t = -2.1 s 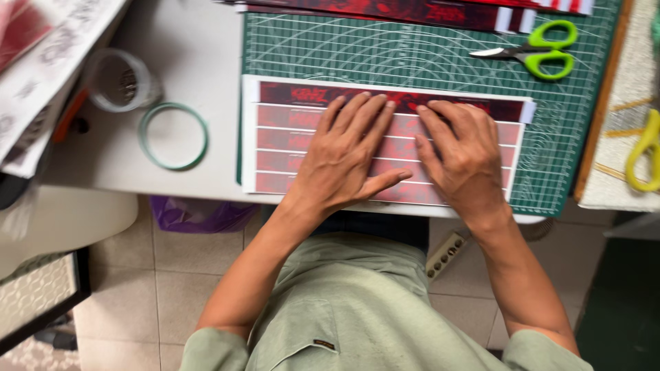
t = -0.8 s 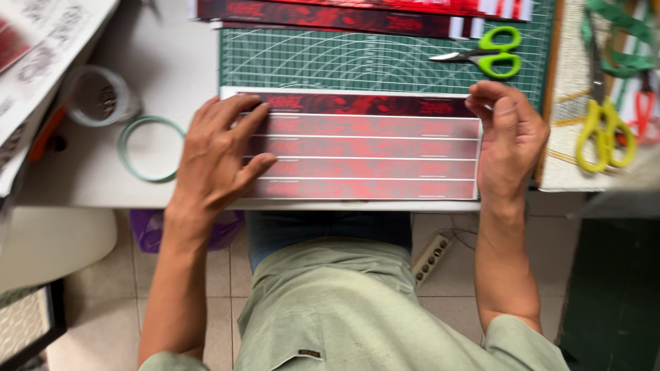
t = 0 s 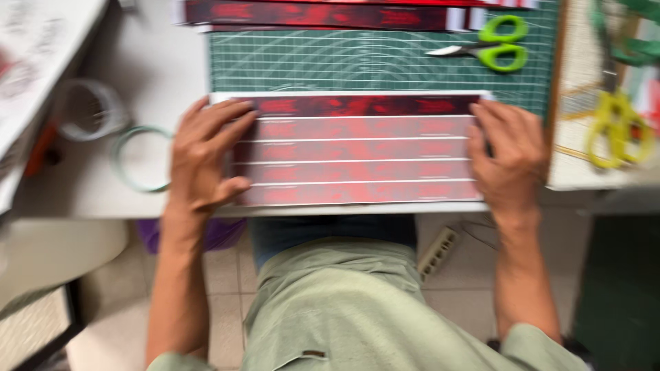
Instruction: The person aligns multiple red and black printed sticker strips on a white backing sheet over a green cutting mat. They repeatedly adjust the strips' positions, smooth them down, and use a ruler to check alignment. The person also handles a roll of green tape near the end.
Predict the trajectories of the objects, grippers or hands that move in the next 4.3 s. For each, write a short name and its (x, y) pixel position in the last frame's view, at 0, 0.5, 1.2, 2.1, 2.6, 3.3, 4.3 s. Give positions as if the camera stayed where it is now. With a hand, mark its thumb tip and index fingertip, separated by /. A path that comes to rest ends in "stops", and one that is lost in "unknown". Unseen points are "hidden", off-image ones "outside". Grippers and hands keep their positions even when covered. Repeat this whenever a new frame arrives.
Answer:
left hand: (255, 185)/(253, 113) (249, 189)/(245, 114) (249, 182)/(241, 112) (255, 186)/(247, 114) (255, 184)/(247, 113) (214, 175)/(235, 103) (379, 150)/(367, 105)
right hand: (474, 127)/(476, 111) (479, 134)/(477, 118) (471, 126)/(470, 108) (470, 124)/(476, 108) (471, 125)/(474, 109) (479, 125)/(489, 105) (504, 117)/(514, 98)

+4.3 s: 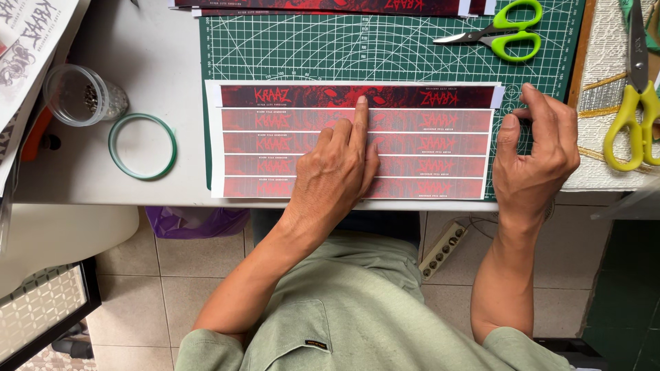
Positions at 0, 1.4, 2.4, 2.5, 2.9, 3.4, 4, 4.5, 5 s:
dark red and black printed strip: (325, 3) (325, 3) (325, 3) (325, 3) (336, 4) (338, 4) (338, 11) (441, 38) outside
left hand: (372, 148)/(360, 99) (381, 141)/(361, 97) (393, 152)/(361, 103) (390, 158)/(362, 107) (221, 19)/(214, 7) (200, 14)/outside (190, 4)/(181, 22) unknown
right hand: (513, 115)/(525, 93) (513, 115)/(522, 95) (515, 114)/(523, 94) (517, 120)/(524, 96) (519, 127)/(534, 102) (518, 127)/(529, 105) (516, 126)/(533, 101) (559, 145)/(557, 119) outside

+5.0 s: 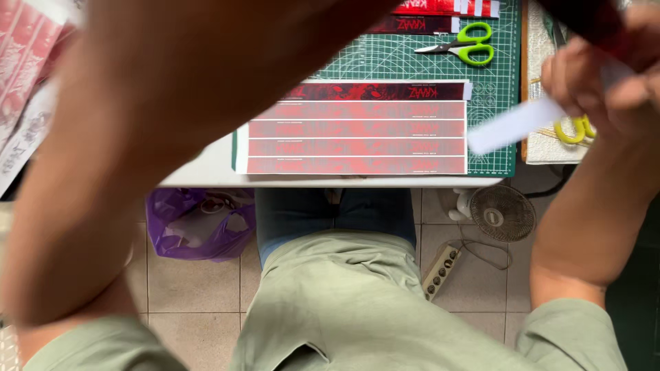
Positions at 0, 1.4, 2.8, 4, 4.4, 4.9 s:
dark red and black printed strip: (588, 21) (367, 108) (355, 88) (354, 89) stops
left hand: (363, 47)/(377, 26) (247, 99)/(242, 88) (242, 78)/(238, 78) (241, 80)/(238, 78) (245, 74)/(243, 68) (245, 78)/(240, 68)
right hand: (622, 104)/(589, 45) (490, 109)/(494, 101) (462, 93)/(483, 77) (464, 105)/(488, 82) (472, 111)/(463, 111) (472, 107)/(463, 107)

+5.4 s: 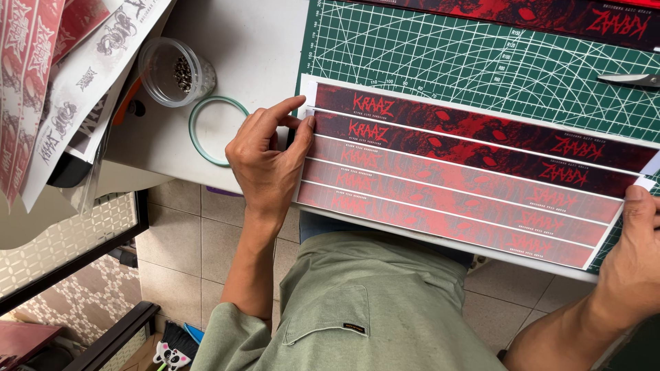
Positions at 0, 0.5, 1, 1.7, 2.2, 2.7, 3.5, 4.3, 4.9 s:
dark red and black printed strip: (461, 150) (457, 150) (456, 159) (455, 158) (456, 158) (460, 150) (457, 151) (458, 176) (452, 165)
left hand: (312, 116)/(303, 100) (306, 116)/(296, 99) (296, 124)/(290, 110) (302, 120)/(292, 106) (300, 121)/(291, 106) (306, 117)/(298, 100) (306, 115)/(298, 96) (303, 139)/(296, 140) (452, 286)/(451, 180)
right hand: (638, 207)/(625, 206) (625, 202)/(655, 197) (624, 193)/outside (621, 195)/outside (627, 197)/outside (627, 194)/(613, 185) (631, 208)/(619, 198) (625, 212)/outside (624, 205)/(652, 191)

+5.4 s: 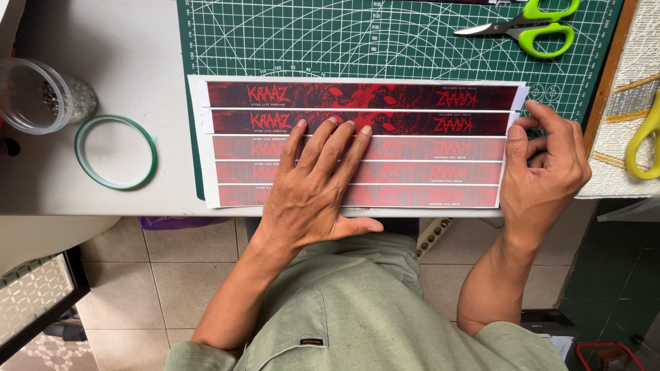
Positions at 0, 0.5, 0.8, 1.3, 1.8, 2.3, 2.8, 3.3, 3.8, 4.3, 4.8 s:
right hand: (514, 126)/(529, 109) (513, 128)/(527, 111) (512, 128)/(526, 112) (453, 198)/(464, 144) (433, 207)/(439, 142) (422, 197)/(443, 139) (426, 182)/(448, 134) (427, 184)/(447, 134) (424, 183)/(446, 133) (444, 194)/(461, 141) (511, 144)/(507, 132)

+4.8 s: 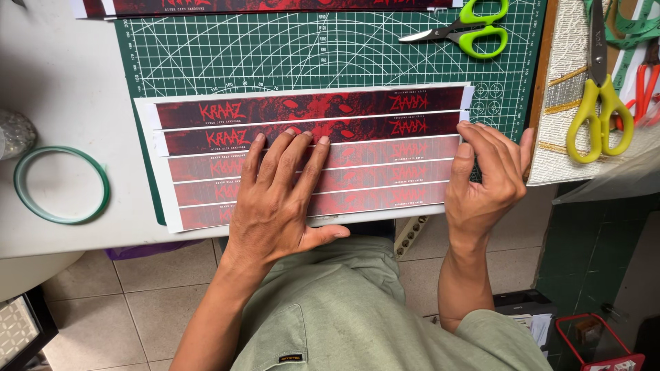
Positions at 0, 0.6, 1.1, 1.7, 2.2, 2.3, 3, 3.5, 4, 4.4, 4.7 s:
dark red and black printed strip: (278, 4) (278, 4) (278, 4) (294, 20) (305, 25) (304, 23) (503, 50) (404, 173) (355, 153) (331, 162) (330, 164)
left hand: (356, 237)/(323, 140) (350, 247)/(324, 153) (185, 139)/(163, 139) (133, 19)/(131, 16) (126, 10)/(123, 31) (123, 9)/(120, 29) unknown
right hand: (463, 140)/(459, 129) (507, 147)/(493, 125) (569, 195)/(533, 161) (545, 210)/(517, 181) (520, 213)/(499, 191) (518, 212)/(496, 191) (483, 103)/(511, 45) (567, 196)/(555, 175) (505, 153)/(511, 147) (478, 159)/(482, 146) (471, 155)/(479, 143)

